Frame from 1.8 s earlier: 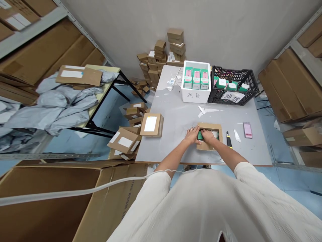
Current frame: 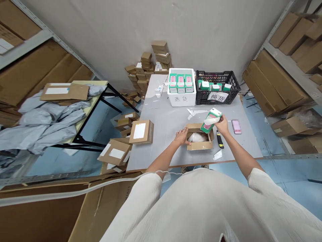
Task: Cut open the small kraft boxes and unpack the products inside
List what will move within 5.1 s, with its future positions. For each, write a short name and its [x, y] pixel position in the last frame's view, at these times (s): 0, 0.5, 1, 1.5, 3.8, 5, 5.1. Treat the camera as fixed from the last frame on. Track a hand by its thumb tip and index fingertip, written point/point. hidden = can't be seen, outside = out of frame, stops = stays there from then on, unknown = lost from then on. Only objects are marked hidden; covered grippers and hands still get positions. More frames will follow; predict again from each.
open small kraft box: [199, 136] [199, 137] [198, 137] [199, 136] [178, 115] stops
green and white product carton: hidden [220, 119] [216, 124] stops
left hand: [192, 145]/[190, 127] [191, 146]/[189, 128] [190, 146]/[188, 128] [192, 145]/[189, 128] [173, 120]/[171, 118] [217, 127]/[216, 118] [217, 127]/[215, 119]

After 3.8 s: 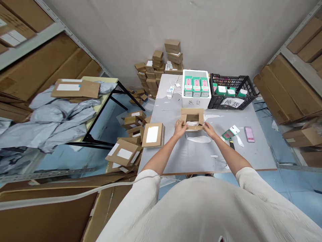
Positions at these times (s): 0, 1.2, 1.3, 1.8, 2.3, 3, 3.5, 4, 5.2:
green and white product carton: [231, 132] [232, 131] [232, 131] [229, 131] [225, 138] stops
left hand: [188, 124]/[185, 122] [232, 134]/[231, 125] [232, 135]/[230, 125] [229, 134]/[227, 126] [224, 143]/[223, 137] [222, 140]/[221, 138] [221, 142]/[224, 141] stops
right hand: [202, 124]/[203, 122] [236, 133]/[234, 127] [235, 133]/[233, 127] [233, 134]/[230, 128] [228, 140]/[226, 135] [231, 135]/[228, 134] [233, 135]/[228, 134] [226, 136]/[226, 132] [231, 139]/[227, 140]

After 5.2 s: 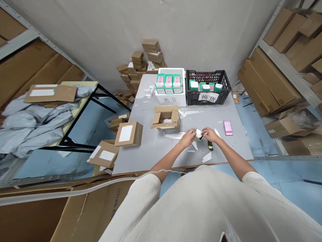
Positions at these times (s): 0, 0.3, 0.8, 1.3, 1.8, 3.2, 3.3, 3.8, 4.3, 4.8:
right hand: [204, 135]/[201, 135] [204, 135]/[201, 135] [202, 136]/[201, 135] [200, 140]/[199, 136] [200, 141]/[198, 138] [201, 135]/[199, 132] [201, 135]/[199, 132] [204, 135]/[201, 132] [203, 135]/[201, 134] [199, 140]/[199, 138]

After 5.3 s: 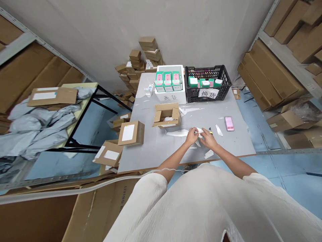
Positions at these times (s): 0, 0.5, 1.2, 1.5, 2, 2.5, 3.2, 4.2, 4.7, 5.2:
right hand: [201, 138]/[199, 136] [201, 138]/[200, 136] [205, 134]/[202, 128] [204, 133]/[202, 128] [204, 133]/[201, 131] [204, 134]/[202, 132] [204, 139]/[200, 134] stops

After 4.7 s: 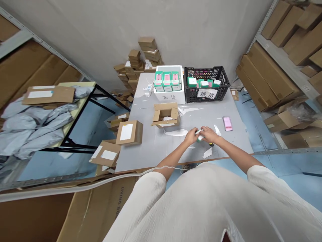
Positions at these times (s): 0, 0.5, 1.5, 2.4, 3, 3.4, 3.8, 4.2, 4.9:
green and white product carton: [200, 136] [199, 136] [200, 137] [200, 135] [191, 141] [188, 141] [198, 134] [199, 131] [195, 133]
left hand: [198, 134]/[199, 132] [198, 135]/[199, 132] [199, 135]/[201, 133] [202, 139]/[200, 128] [183, 147]/[185, 139] [194, 145]/[196, 135] [199, 140]/[196, 131] [197, 136]/[196, 125] [197, 138]/[193, 126]
right hand: [202, 139]/[200, 135] [202, 140]/[199, 136] [203, 141]/[201, 138] [203, 137]/[199, 126] [201, 142]/[198, 136] [202, 143]/[201, 137] [198, 135]/[203, 132] [202, 134]/[200, 128] [199, 132]/[196, 128]

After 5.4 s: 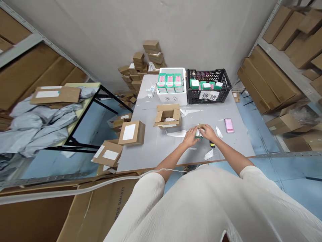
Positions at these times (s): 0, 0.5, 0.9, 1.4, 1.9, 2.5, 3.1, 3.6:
cream white tumbler: hidden hidden hidden hidden [199, 128] [200, 120] [201, 116] [199, 118]
left hand: [198, 139]/[199, 128] [196, 138]/[200, 132] [196, 139]/[195, 136] [199, 139]/[197, 135] [197, 138]/[197, 125] [201, 130]/[197, 121] [200, 122]/[196, 116] [203, 124]/[198, 118]
right hand: [201, 130]/[200, 127] [204, 132]/[201, 125] [202, 132]/[199, 133] [199, 135]/[199, 129] [200, 128]/[200, 123] [203, 113]/[208, 107] [201, 119]/[201, 116] [201, 121]/[203, 118]

